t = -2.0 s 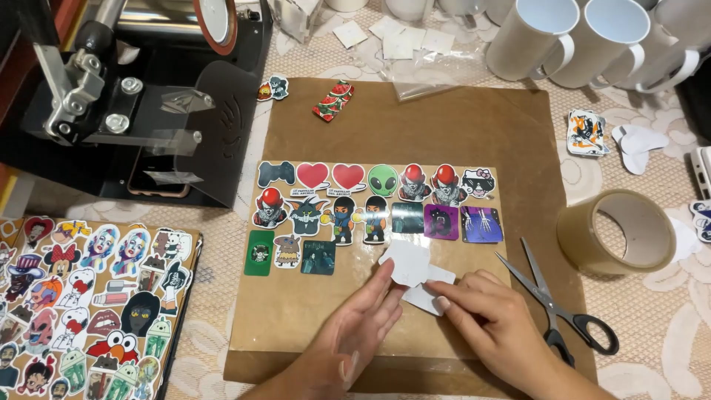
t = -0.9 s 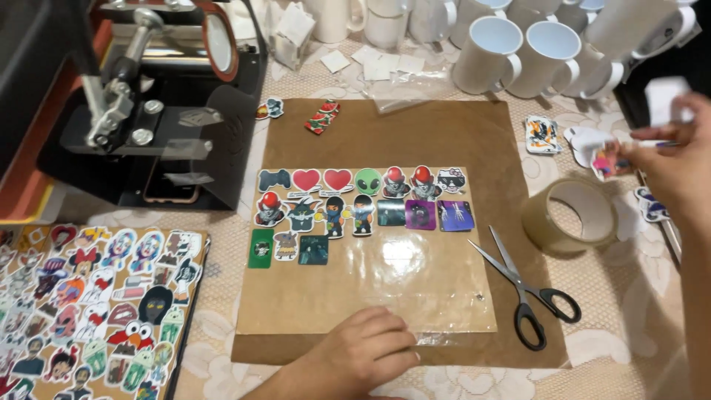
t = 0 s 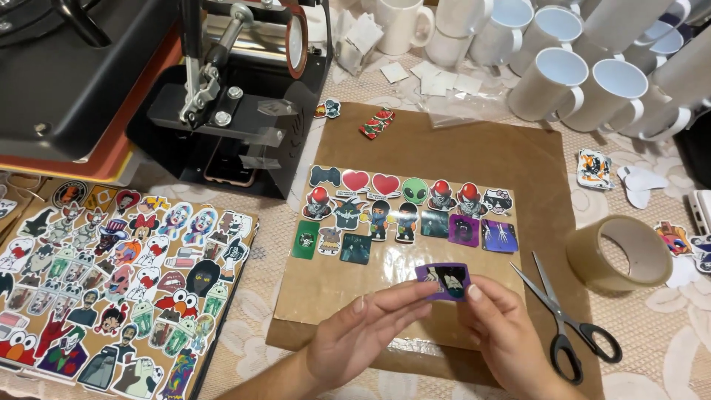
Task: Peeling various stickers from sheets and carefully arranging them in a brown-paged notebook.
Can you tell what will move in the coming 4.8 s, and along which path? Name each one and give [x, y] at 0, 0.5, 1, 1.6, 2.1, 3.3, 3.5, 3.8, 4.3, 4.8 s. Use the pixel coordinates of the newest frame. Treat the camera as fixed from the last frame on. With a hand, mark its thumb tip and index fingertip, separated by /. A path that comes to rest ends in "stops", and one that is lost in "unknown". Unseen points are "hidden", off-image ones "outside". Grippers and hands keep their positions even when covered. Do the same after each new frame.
purple square character sticker: [443, 281] [463, 299] [436, 259] [389, 257] [388, 256] [385, 264] stops
left hand: [366, 297]/[428, 284] [400, 384]/[454, 350] outside/[427, 332] [399, 368]/[393, 283] [405, 366]/[395, 278] [397, 361]/[383, 277] [394, 367]/[382, 281] [393, 369]/[381, 281] [385, 355]/[368, 278] [377, 338]/[369, 332]
right hand: [471, 289]/[447, 280] [461, 301]/[466, 295] [451, 245]/[451, 209] [391, 246]/[394, 220] [388, 248]/[393, 224] unknown

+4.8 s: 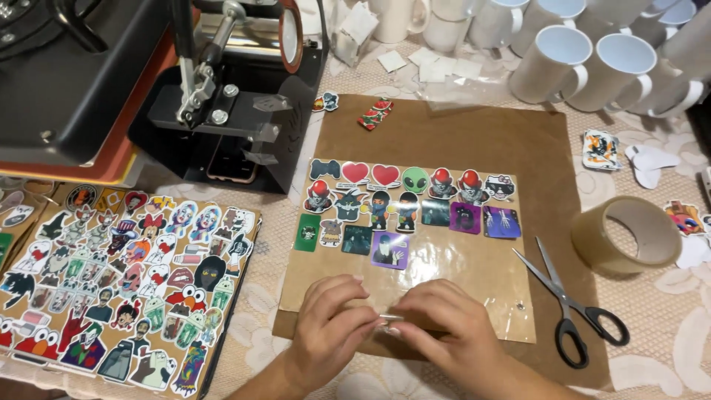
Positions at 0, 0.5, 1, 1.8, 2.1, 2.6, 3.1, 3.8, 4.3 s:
left hand: [381, 318]/[372, 313] [382, 323]/[372, 312] [373, 306]/[365, 293] [528, 172]/[520, 168] [542, 134]/[541, 128] [535, 137]/[529, 132] [524, 145]/[533, 123] [360, 249]/[361, 213] outside/[238, 367]
right hand: [393, 327]/[394, 309] [399, 329]/[403, 322] [464, 311]/[459, 279] [632, 188]/[636, 177] [599, 165]/[594, 160] [569, 147]/[565, 151] [569, 144]/[555, 141] [523, 343]/[519, 292] outside/[433, 345]

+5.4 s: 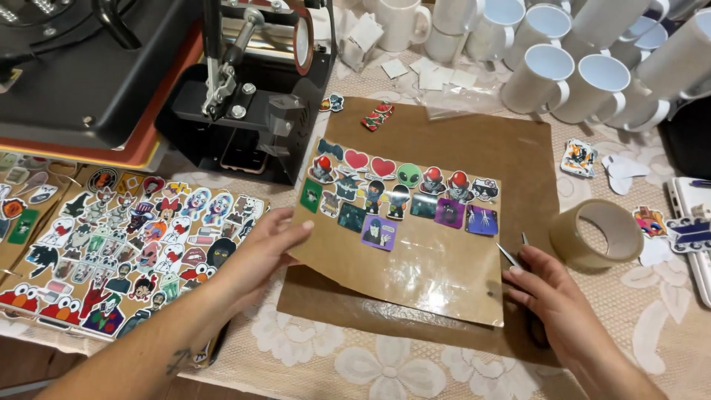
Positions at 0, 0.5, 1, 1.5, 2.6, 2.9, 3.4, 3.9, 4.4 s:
brown page with three rows of stickers: [398, 231] [407, 215] [402, 236] [401, 270] [391, 261] stops
red watermelon pattern sticker: [378, 117] [378, 117] [378, 117] [378, 117] [369, 111] [368, 110] [587, 149] [581, 163] [578, 161]
left hand: [310, 224]/[306, 215] [304, 234]/[313, 218] [275, 265]/[282, 248] [293, 293]/[280, 252] [406, 287]/[403, 227] [406, 287]/[404, 229] [408, 298]/[410, 231] [409, 295]/[413, 230] [409, 309]/[412, 229]
right hand: [516, 272]/[521, 249] [521, 252]/[538, 225] [524, 237]/[533, 215] [496, 241]/[506, 211] [374, 114]/[383, 104] [384, 104]/[380, 97] [597, 131]/[592, 126] [596, 148]/[591, 143] [619, 135]/[640, 116]

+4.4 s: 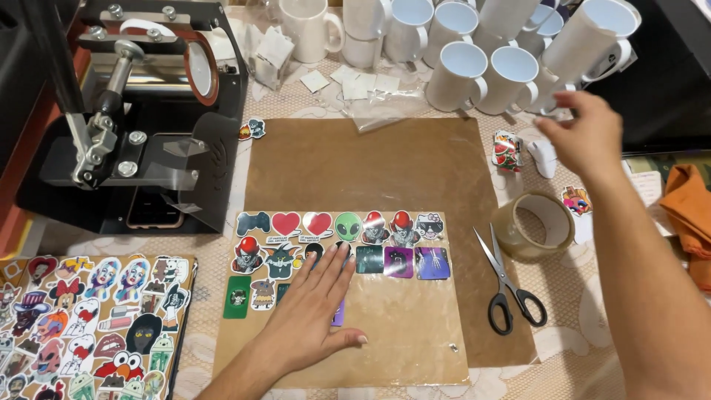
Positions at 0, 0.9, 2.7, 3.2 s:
brown page with three rows of stickers: [341, 294] [341, 294] [402, 222] [336, 179]
ring binder of sticker pages: [91, 331] [91, 331] outside outside
left hand: [370, 337]/[355, 258] outside outside outside
right hand: [537, 123]/[552, 102] [480, 285]/[467, 270] [498, 252]/[507, 274] [435, 300]/[425, 236]

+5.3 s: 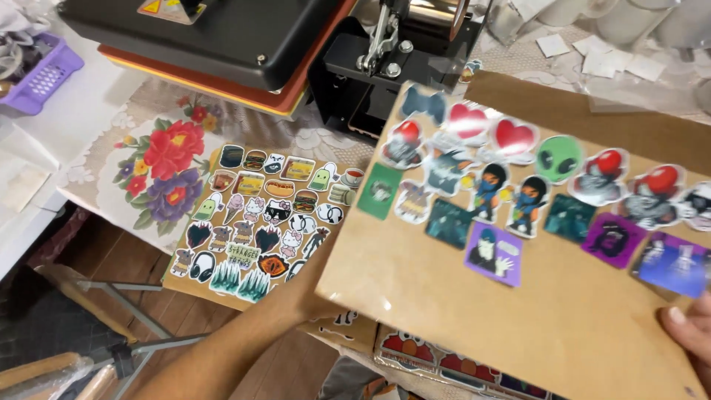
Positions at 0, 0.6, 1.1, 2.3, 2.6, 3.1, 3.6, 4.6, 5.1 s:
brown page with three rows of stickers: [528, 250] [553, 292] [538, 284] [538, 284] [543, 286] [474, 262] [236, 231] [272, 249] [272, 249]
ring binder of sticker pages: [355, 261] [394, 266] [394, 266] [394, 266] [394, 266] [394, 266] [394, 266] [400, 275] [397, 273]
left hand: [388, 290]/[399, 261] [380, 300]/[384, 276] [370, 309]/[385, 302] [406, 292]/[402, 296] [441, 261]/[438, 246] [306, 252]/[315, 227] [140, 232]/[152, 213] [408, 213]/[406, 209] [405, 212]/[400, 210]
right hand: [657, 316]/[644, 281] [657, 310]/[657, 278] [566, 311]/[547, 277] [469, 287]/[454, 277] [559, 313]/[544, 288] outside [500, 268]/[485, 252] [429, 215]/[429, 215] [428, 210]/[435, 217]

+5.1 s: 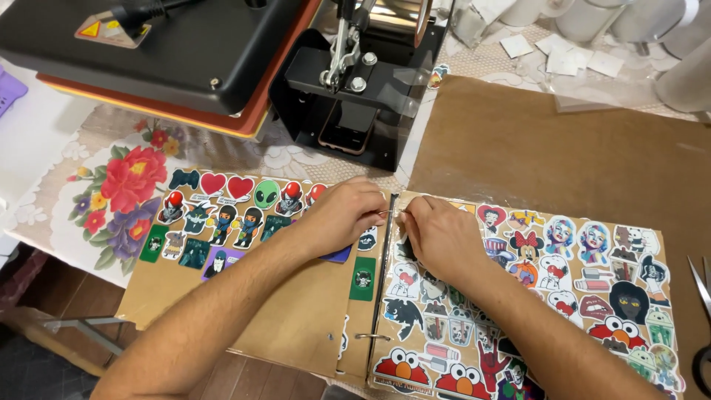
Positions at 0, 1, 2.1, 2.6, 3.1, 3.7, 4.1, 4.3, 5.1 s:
brown page with three rows of stickers: [247, 272] [261, 275] outside [310, 276] [311, 270] [308, 272] [310, 268] [309, 269] [284, 263]
ring binder of sticker pages: [380, 287] [383, 285] [382, 286] [394, 294] stops
left hand: [383, 221]/[379, 219] [356, 212]/[356, 203] [15, 196]/[64, 144] [385, 210]/[383, 201] [383, 207]/[379, 198] [382, 211]/[377, 198] [377, 206]/[373, 192] [377, 209]/[377, 186] [137, 314]/[156, 314]
right hand: [407, 216]/[414, 222] [407, 216]/[414, 223] [403, 223]/[413, 225] [403, 225]/[417, 228] [401, 228]/[412, 232] [400, 228]/[411, 231] [402, 227]/[414, 230] [406, 225]/[415, 232] [383, 243]/[358, 232]

